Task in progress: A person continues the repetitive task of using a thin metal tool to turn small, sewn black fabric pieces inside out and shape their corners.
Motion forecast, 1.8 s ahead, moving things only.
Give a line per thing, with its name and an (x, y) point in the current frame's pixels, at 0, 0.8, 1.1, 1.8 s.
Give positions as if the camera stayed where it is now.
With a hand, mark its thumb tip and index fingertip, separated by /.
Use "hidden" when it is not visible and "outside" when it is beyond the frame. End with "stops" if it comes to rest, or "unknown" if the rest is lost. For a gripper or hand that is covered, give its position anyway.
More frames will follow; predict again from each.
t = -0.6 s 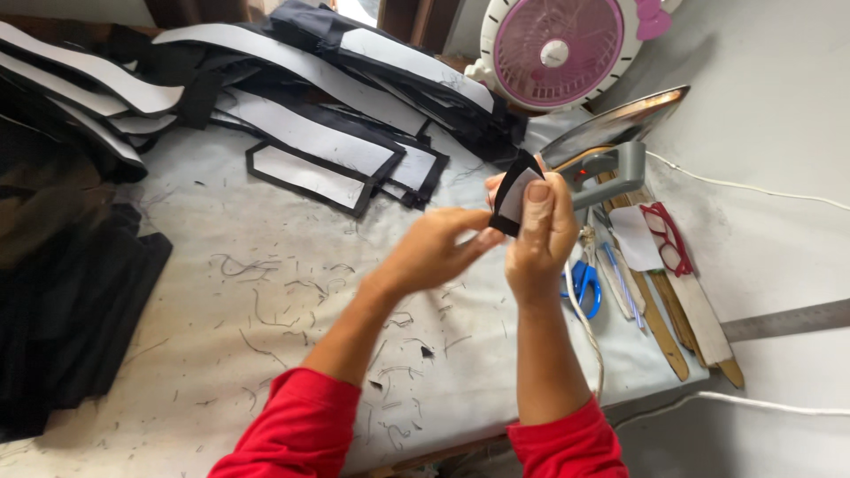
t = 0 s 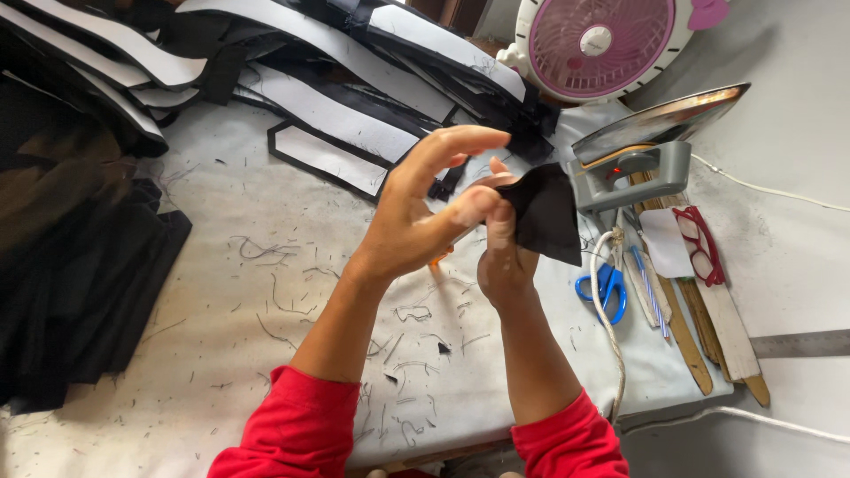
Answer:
small sewn black fabric piece: (545, 212) (544, 199) (498, 190) (458, 171)
left hand: (501, 202)/(503, 141) (511, 214)/(510, 205) (457, 182)/(472, 155) (459, 231)/(455, 232)
right hand: (489, 205)/(472, 202) (548, 196)/(522, 191) (469, 207)/(452, 200) (475, 236)/(467, 204)

